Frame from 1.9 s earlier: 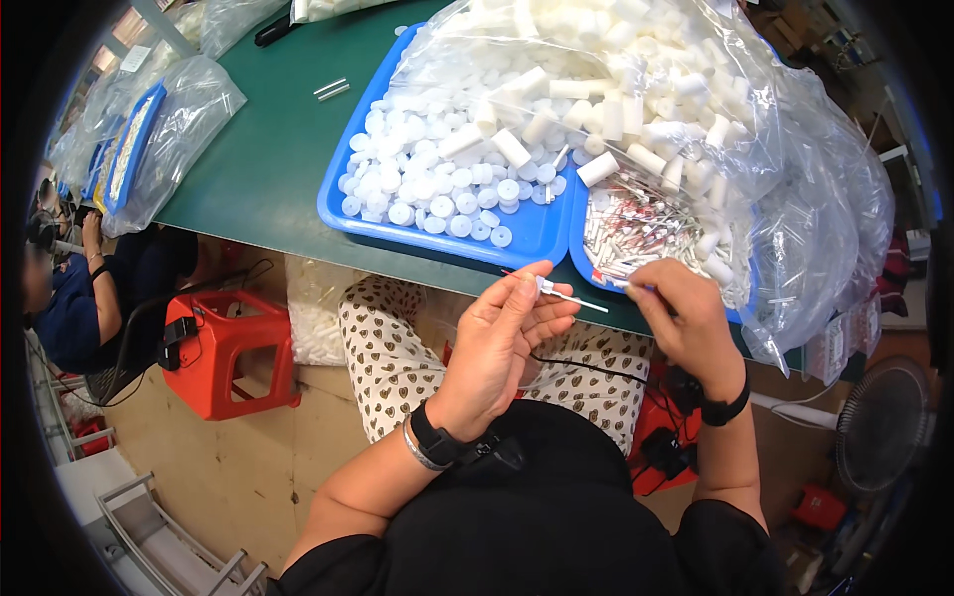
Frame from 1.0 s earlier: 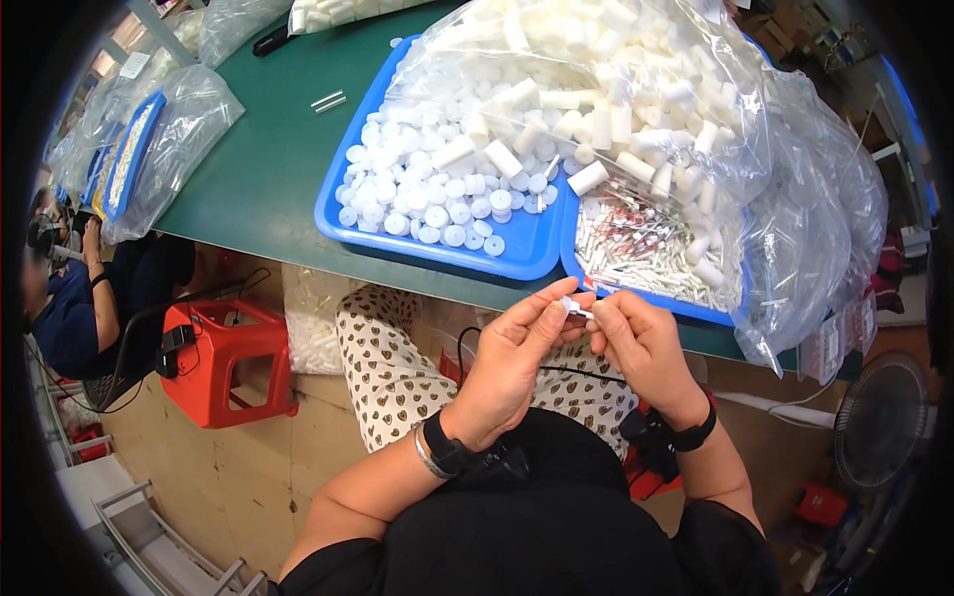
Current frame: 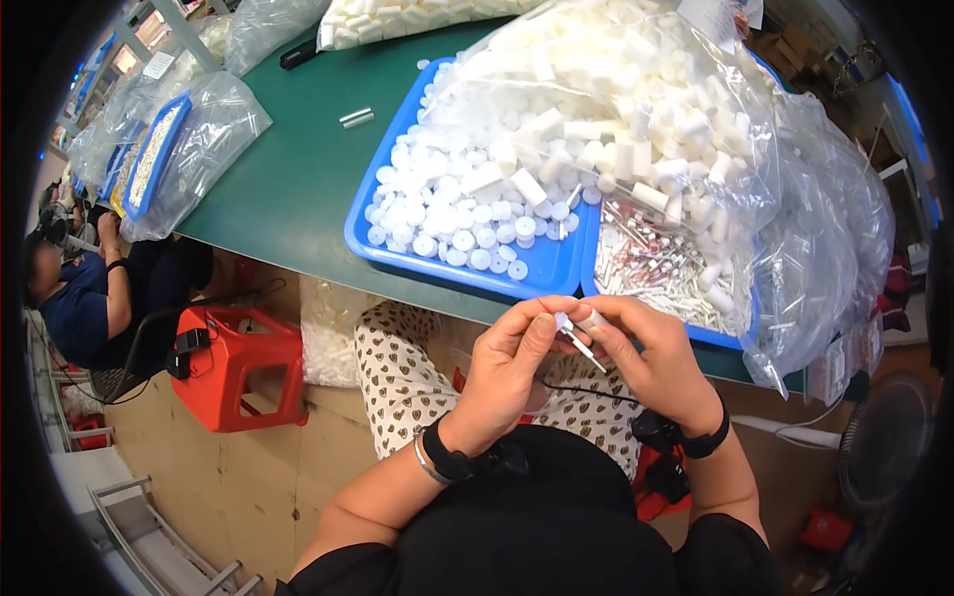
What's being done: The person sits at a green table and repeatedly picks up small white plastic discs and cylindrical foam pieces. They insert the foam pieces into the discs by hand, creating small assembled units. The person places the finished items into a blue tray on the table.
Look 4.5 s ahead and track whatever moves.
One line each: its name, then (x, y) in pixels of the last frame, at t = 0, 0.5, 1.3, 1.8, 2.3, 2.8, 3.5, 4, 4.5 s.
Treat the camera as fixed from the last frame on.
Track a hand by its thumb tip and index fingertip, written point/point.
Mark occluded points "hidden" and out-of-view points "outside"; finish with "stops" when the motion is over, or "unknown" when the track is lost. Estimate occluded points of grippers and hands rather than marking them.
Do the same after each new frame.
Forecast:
translucent white plastic disc: (560, 320) (576, 338) (554, 355) (539, 344) (548, 359) (557, 364) (545, 367) (537, 361) (526, 373)
thin white stem with wires: (580, 344) (595, 366) (593, 385) (594, 354) hidden hidden hidden hidden hidden
small white sleeve: (583, 347) (596, 367) hidden hidden hidden hidden hidden hidden hidden
white foam cylinder: (589, 320) (584, 366) (580, 372) (571, 349) (571, 365) (580, 366) (563, 371) (551, 371) (537, 386)
clear tube: hidden hidden hidden (619, 349) (599, 369) (586, 367) (567, 373) (555, 375) (540, 390)
left hand: (544, 316)/(574, 304) (562, 335)/(584, 329) (577, 348)/(589, 346) (560, 333)/(572, 336) (578, 368)/(586, 343) (558, 343)/(591, 317) (540, 342)/(578, 328) (517, 344)/(566, 333) (509, 351)/(553, 354)
right hand: (598, 327)/(584, 308) (597, 357)/(591, 353) (755, 304)/(763, 298) (623, 370)/(626, 338) (594, 379)/(594, 354) (569, 378)/(576, 350) (557, 384)/(564, 354) (545, 378)/(542, 364) (539, 373)/(522, 389)

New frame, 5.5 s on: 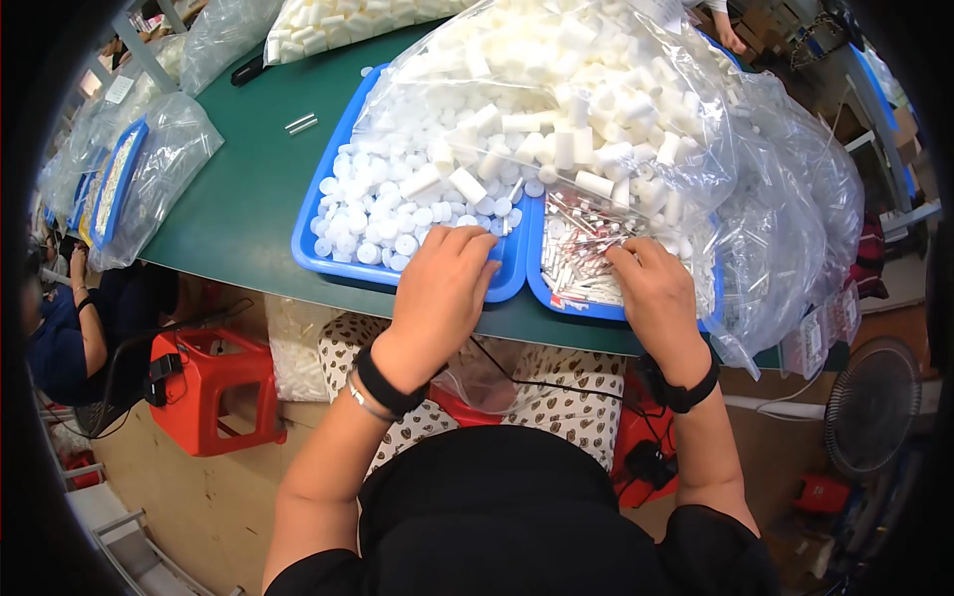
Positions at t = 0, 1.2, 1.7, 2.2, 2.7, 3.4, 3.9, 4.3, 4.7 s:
translucent white plastic disc: hidden hidden (518, 309) (517, 317) (530, 327) (497, 322) (502, 334) (524, 345) (527, 339)
thin white stem with wires: hidden (578, 300) (564, 325) (564, 322) (554, 331) (549, 343) (551, 347) (544, 348) (539, 342)
left hand: (492, 263)/(493, 245) (498, 258)/(495, 242) (498, 297)/(522, 289) (496, 307)/(518, 299) (515, 321)/(532, 310) (472, 302)/(505, 314) (477, 312)/(514, 326) (507, 329)/(529, 334) (513, 334)/(541, 335)
right hand: (632, 272)/(617, 260) (586, 306)/(593, 295) (576, 331)/(582, 326) (574, 332)/(580, 325) (567, 340)/(574, 334) (555, 355)/(565, 354) (555, 356)/(566, 354) (551, 357)/(559, 355) (547, 350)/(552, 350)

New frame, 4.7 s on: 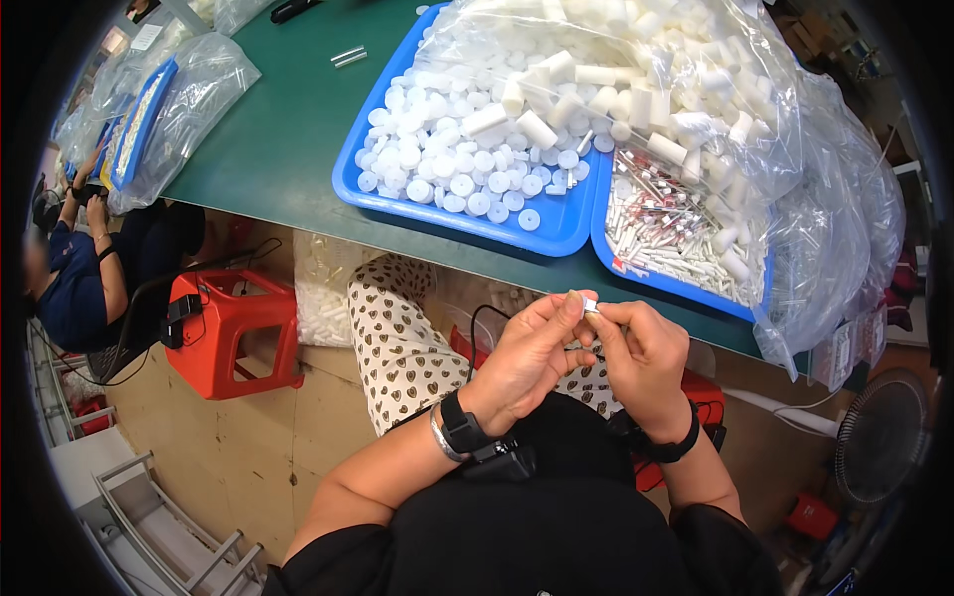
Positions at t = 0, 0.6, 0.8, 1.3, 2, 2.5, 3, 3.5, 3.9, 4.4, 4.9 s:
translucent white plastic disc: (581, 302) (573, 299) (569, 291) (558, 265) (565, 289) (565, 284) (586, 307) (590, 312) (577, 329) (532, 331) (549, 332)
thin white stem with wires: (593, 307) (590, 328) (592, 314) (594, 285) (588, 307) (583, 310) (597, 340) (604, 336) (618, 372) (591, 343) hidden
small white sleeve: hidden hidden hidden (627, 300) (594, 311) (588, 314) (599, 345) (607, 340) hidden hidden hidden
white foam cylinder: hidden hidden hidden hidden hidden (717, 214) (609, 334) (607, 333) (601, 354) (568, 339) (577, 334)
clear tube: hidden hidden hidden hidden hidden hidden hidden hidden hidden (628, 336) (601, 340)
left hand: (568, 295)/(595, 300) (557, 283)/(583, 287) (551, 279)/(574, 273) (540, 258)/(564, 246) (554, 280)/(579, 272) (552, 278)/(579, 270) (571, 295)/(598, 298) (593, 321)/(603, 293) (597, 323)/(610, 324) (553, 314)/(573, 321) (582, 339)/(589, 306)
right hand: (600, 317)/(607, 317) (650, 259)/(645, 254) (647, 256)/(645, 250) (632, 307)/(639, 298) (695, 242)/(696, 231) (710, 231)/(718, 217) (618, 317)/(600, 311) (623, 329)/(621, 316) (780, 245)/(777, 217) (633, 350)/(640, 318) (593, 356)/(598, 329)

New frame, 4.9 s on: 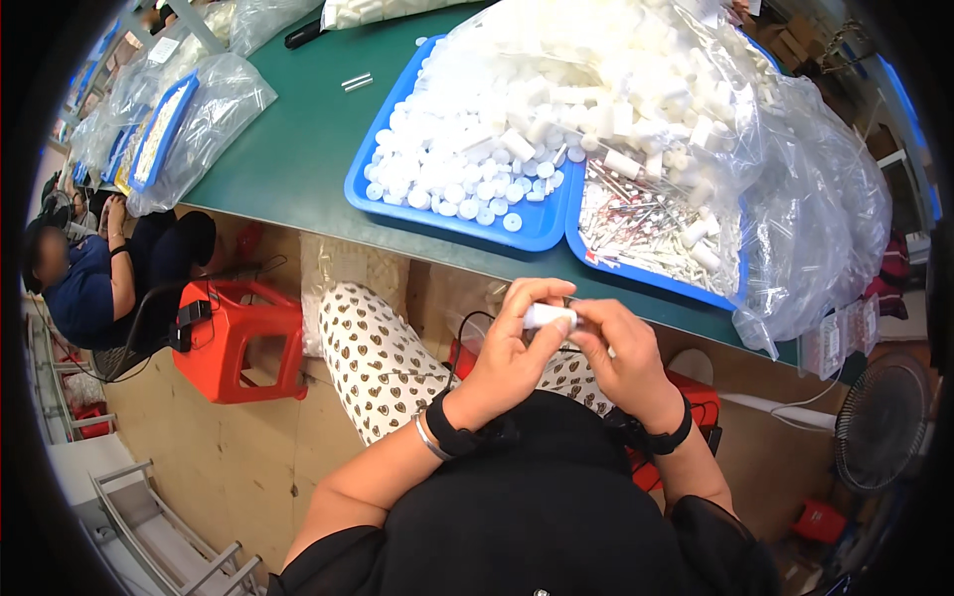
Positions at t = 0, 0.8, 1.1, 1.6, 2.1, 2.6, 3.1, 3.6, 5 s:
translucent white plastic disc: (531, 316) (512, 330) (502, 322) (507, 325) (511, 318) (502, 339) hidden hidden hidden
white foam cylinder: (556, 317) (525, 332) (515, 325) (518, 331) (517, 325) (509, 339) hidden hidden hidden
clear tube: (578, 322) (531, 334) (520, 327) (521, 335) (520, 329) (512, 342) hidden hidden hidden
left hand: (561, 321)/(566, 292) (511, 308)/(545, 293) (492, 303)/(526, 294) (492, 304)/(532, 300) (491, 305)/(530, 306) (497, 318)/(525, 320) (482, 311)/(496, 314) (516, 229)/(519, 218) (534, 268)/(553, 267)
right hand: (572, 338)/(575, 311) (525, 336)/(526, 318) (508, 333)/(512, 316) (510, 339)/(511, 323) (523, 317)/(511, 337) (504, 348)/(515, 339) (516, 315)/(523, 291) (663, 248)/(664, 235) (600, 314)/(603, 305)

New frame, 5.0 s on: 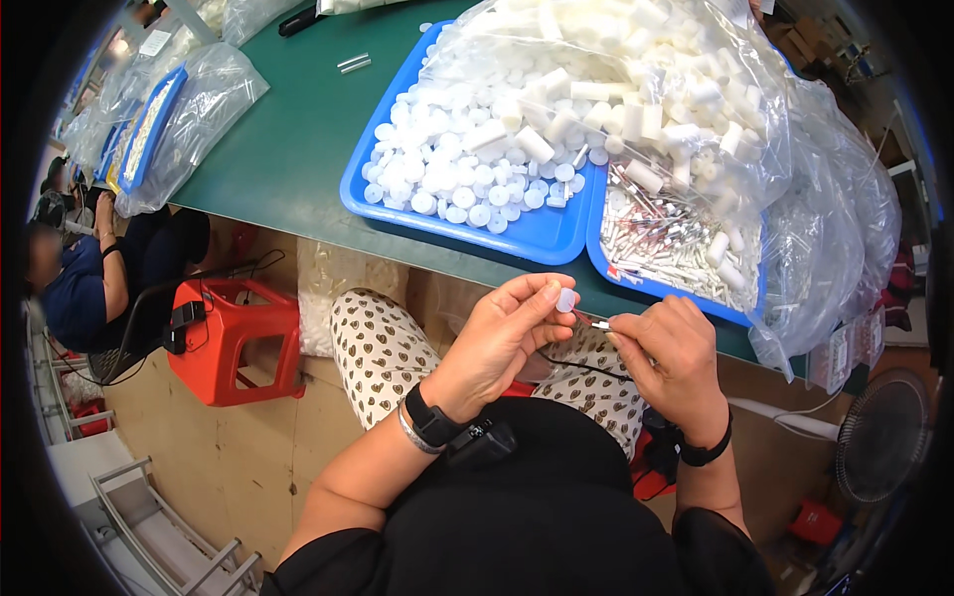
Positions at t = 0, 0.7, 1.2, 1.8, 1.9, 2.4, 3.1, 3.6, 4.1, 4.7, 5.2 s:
translucent white plastic disc: (566, 301) (578, 313) (552, 300) (559, 295) (559, 294) (554, 271) (577, 292) (567, 292) (588, 303) (593, 328) (562, 320)
thin white stem with wires: (602, 325) (591, 314) (577, 322) (586, 309) (585, 307) (589, 283) (593, 299) (590, 313) (605, 332) (602, 351) (608, 354)
small white sleeve: hidden hidden hidden hidden hidden (628, 290) (601, 301) (594, 317) (608, 337) hidden hidden
white foam cylinder: (718, 246) (718, 246) (718, 246) (718, 246) (718, 246) (718, 246) (718, 246) (708, 243) (616, 309) (599, 346) (588, 339)
left hand: (551, 285)/(570, 283) (565, 306)/(589, 305) (536, 287)/(564, 291) (546, 286)/(567, 283) (544, 284)/(566, 281) (542, 262)/(564, 257) (569, 289)/(586, 268) (553, 282)/(577, 277) (577, 296)/(599, 291) (583, 324)/(594, 307) (578, 321)/(589, 318)
right hand: (620, 336)/(624, 328) (601, 324)/(605, 324) (654, 275)/(651, 262) (660, 259)/(659, 255) (661, 264)/(662, 257) (640, 298)/(647, 293) (615, 300)/(605, 320) (725, 255)/(717, 235) (625, 317)/(608, 303) (611, 329)/(599, 329) (777, 271)/(770, 245)

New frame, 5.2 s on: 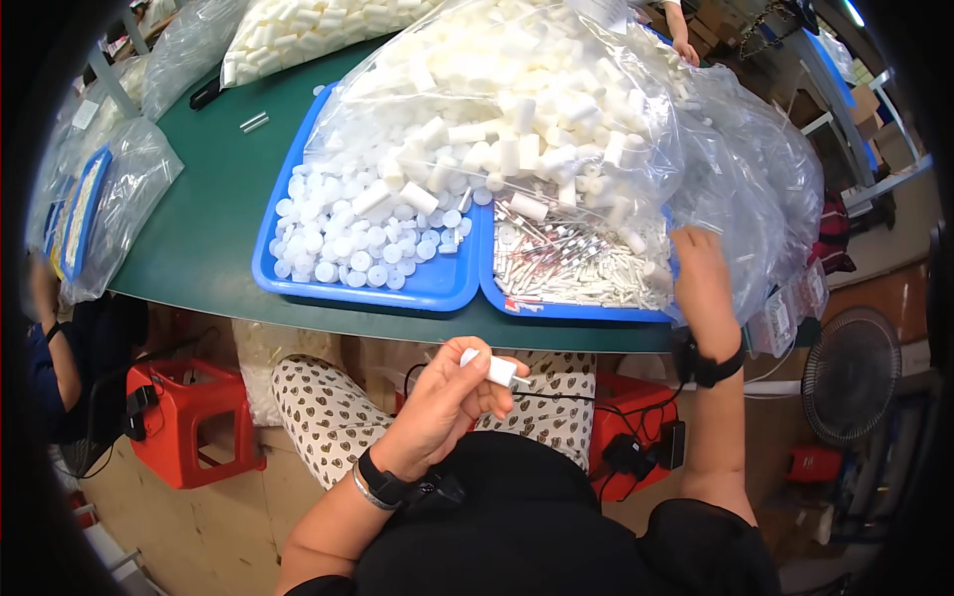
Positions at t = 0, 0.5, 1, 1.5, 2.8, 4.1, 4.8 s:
translucent white plastic disc: (470, 359) (458, 354) (448, 355) (476, 375) hidden (439, 380) (432, 375)
thin white stem with wires: (520, 381) (510, 360) (500, 354) hidden hidden hidden hidden
white foam cylinder: (499, 371) (482, 360) (471, 355) (476, 375) (453, 391) (446, 388) (433, 381)
clear tube: hidden hidden (510, 356) (494, 375) (466, 390) (460, 389) (449, 381)
left hand: (484, 357)/(496, 352) (472, 341)/(493, 347) (461, 340)/(478, 339) (500, 371)/(512, 341) (436, 365)/(477, 352) (414, 359)/(459, 352) (410, 358)/(454, 342)
right hand: (688, 260)/(675, 238) (596, 328)/(589, 280) (514, 376)/(510, 346) (501, 385)/(491, 364) (461, 398)/(458, 379) (457, 365)/(447, 397) (444, 384)/(441, 379)

